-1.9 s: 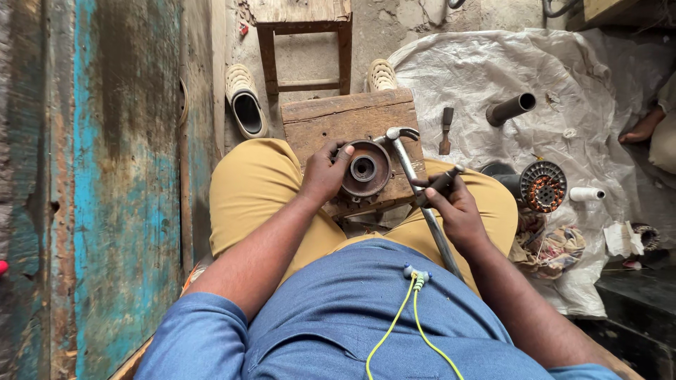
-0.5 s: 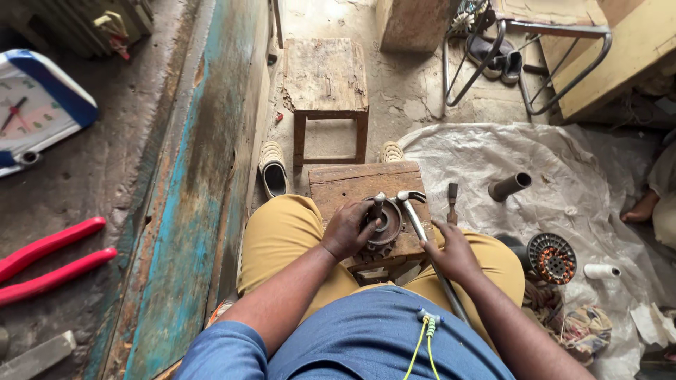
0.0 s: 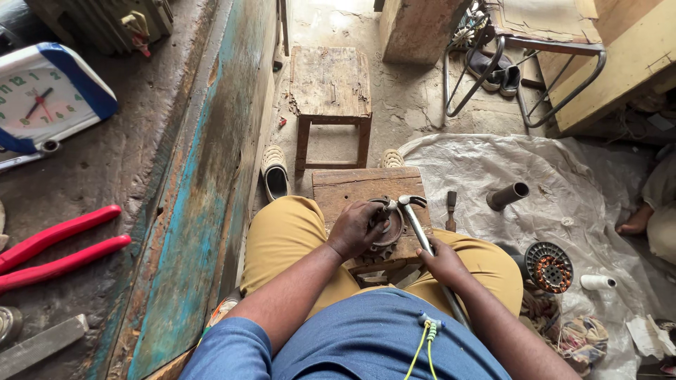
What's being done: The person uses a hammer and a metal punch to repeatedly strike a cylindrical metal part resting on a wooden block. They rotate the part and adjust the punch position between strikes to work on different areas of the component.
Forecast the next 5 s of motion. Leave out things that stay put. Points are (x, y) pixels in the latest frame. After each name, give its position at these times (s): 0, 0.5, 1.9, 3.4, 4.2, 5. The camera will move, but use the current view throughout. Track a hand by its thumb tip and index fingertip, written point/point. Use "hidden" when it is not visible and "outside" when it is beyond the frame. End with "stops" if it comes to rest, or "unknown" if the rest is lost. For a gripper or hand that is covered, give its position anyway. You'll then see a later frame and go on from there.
claw hammer with metal handle: (429, 249) (469, 237) (446, 237) (433, 236) stops
right hand: (416, 249)/(425, 238) (467, 243)/(458, 232) (446, 265)/(449, 237) (441, 269)/(442, 242) stops

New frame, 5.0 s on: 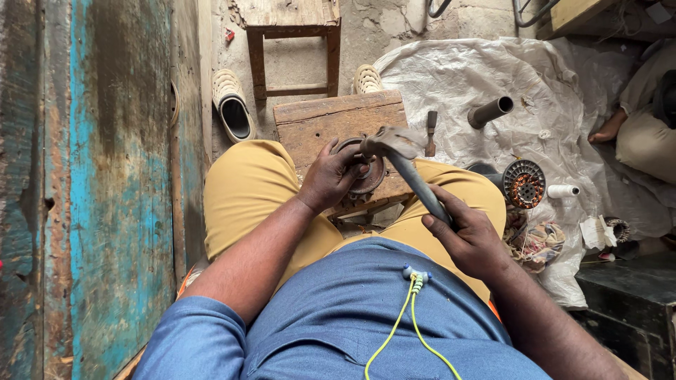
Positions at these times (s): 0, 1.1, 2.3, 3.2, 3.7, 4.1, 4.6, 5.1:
claw hammer with metal handle: (418, 185) (423, 185) (423, 192) (433, 196) (423, 203) (426, 203) (432, 196) (436, 187)
right hand: (427, 223)/(429, 190) (430, 224)/(433, 190) (434, 232)/(438, 201) (439, 236)/(446, 203) (432, 239)/(435, 207) (433, 241)/(437, 208) (437, 235)/(442, 204) (439, 227)/(443, 196)

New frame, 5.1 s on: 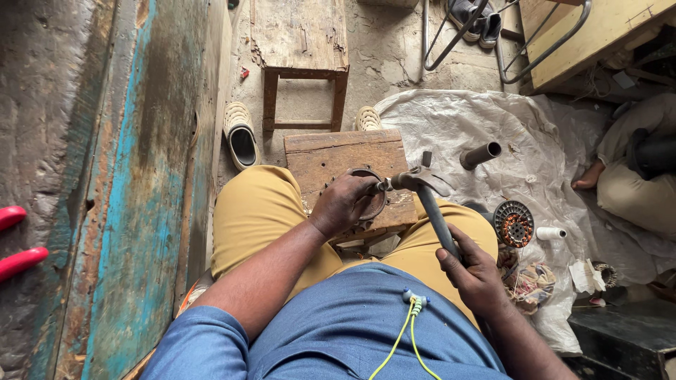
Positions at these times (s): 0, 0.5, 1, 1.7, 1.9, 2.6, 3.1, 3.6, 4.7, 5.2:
claw hammer with metal handle: (436, 216) (430, 218) (425, 223) (417, 224) (417, 224) (429, 221) (426, 217) (420, 222) (423, 226) (429, 220)
metal punch: (377, 188) (374, 189) (368, 189) (365, 194) (366, 191) (374, 187) (371, 182) (366, 192) (370, 192) (374, 187)
right hand: (439, 254)/(443, 226) (436, 255)/(439, 226) (432, 257)/(435, 228) (428, 260)/(429, 230) (429, 260)/(431, 231) (435, 256)/(438, 228) (434, 253)/(436, 225) (428, 255)/(430, 226) (431, 259)/(433, 231) (435, 255)/(437, 226)

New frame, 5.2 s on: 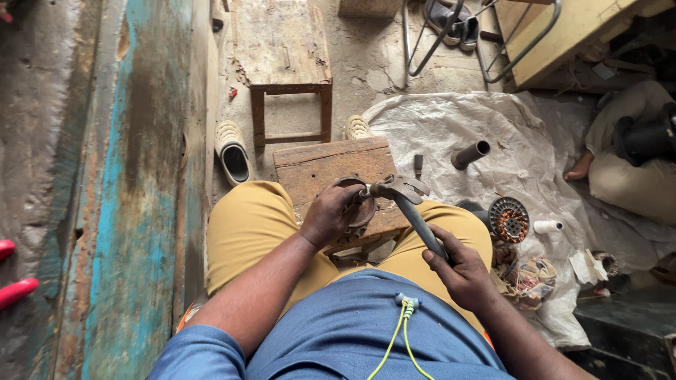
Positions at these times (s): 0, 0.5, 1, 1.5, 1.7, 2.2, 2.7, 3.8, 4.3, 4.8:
claw hammer with metal handle: (417, 223) (404, 226) (407, 230) (413, 223) (415, 220) (411, 226) (407, 231) (418, 230) (421, 229) (434, 233)
right hand: (426, 256)/(426, 228) (422, 258)/(421, 229) (422, 263)/(421, 233) (425, 260)/(425, 233) (427, 258)/(427, 231) (421, 257)/(421, 225) (420, 261)/(419, 230) (427, 263)/(428, 236) (427, 261)/(427, 236) (435, 264)/(431, 241)

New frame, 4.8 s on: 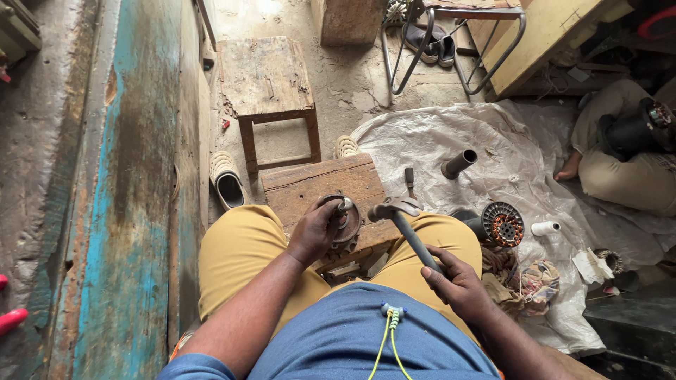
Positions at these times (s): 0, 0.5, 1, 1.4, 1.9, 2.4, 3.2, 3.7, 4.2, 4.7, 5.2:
claw hammer with metal handle: (416, 243) (433, 262) (433, 257) (430, 255) (421, 251) (395, 221) (407, 246) stops
metal punch: (342, 208) (340, 203) (300, 197) (293, 199) (286, 199) (291, 175) (310, 195) (309, 196) (308, 196) (303, 198) (294, 197)
left hand: (342, 218)/(344, 202) (342, 215)/(340, 203) (302, 195)/(307, 191) (306, 195)/(306, 204) (300, 192)/(300, 201) (303, 168)/(306, 184) (329, 201)/(316, 199) (330, 203)/(317, 203) (327, 199)/(317, 206) (322, 199)/(314, 206) (304, 193)/(306, 198)
right hand: (426, 273)/(422, 251) (431, 272)/(424, 256) (431, 271)/(430, 255) (429, 272)/(428, 253) (422, 269)/(422, 251) (401, 243)/(399, 214) (343, 237)/(338, 210) (337, 246)/(333, 217) (382, 213)/(371, 201) (462, 213)/(466, 209) (477, 344)/(481, 340)

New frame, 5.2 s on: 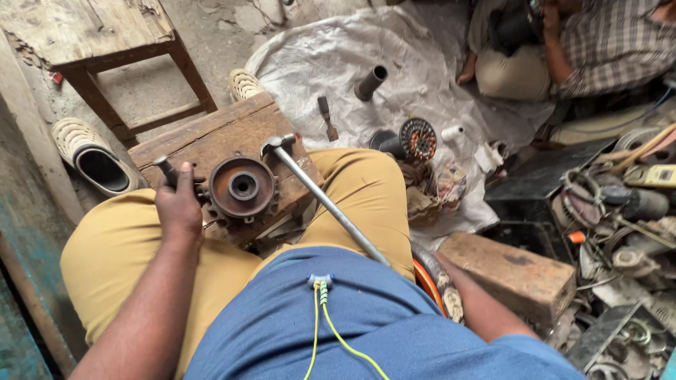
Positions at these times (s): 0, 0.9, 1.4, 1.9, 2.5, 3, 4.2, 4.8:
metal punch: (171, 174) (176, 160) (165, 160) (160, 178) (156, 180) (166, 181) (178, 180) (179, 182)
left hand: (184, 167)/(189, 172) (187, 148)/(192, 156) (183, 152)/(186, 161) (174, 166)/(183, 177) (169, 170)/(176, 174) (184, 171)/(181, 180) (170, 172)/(174, 167) (170, 172)/(176, 166)
right hand: (402, 267)/(405, 261) (310, 201)/(316, 197) unknown

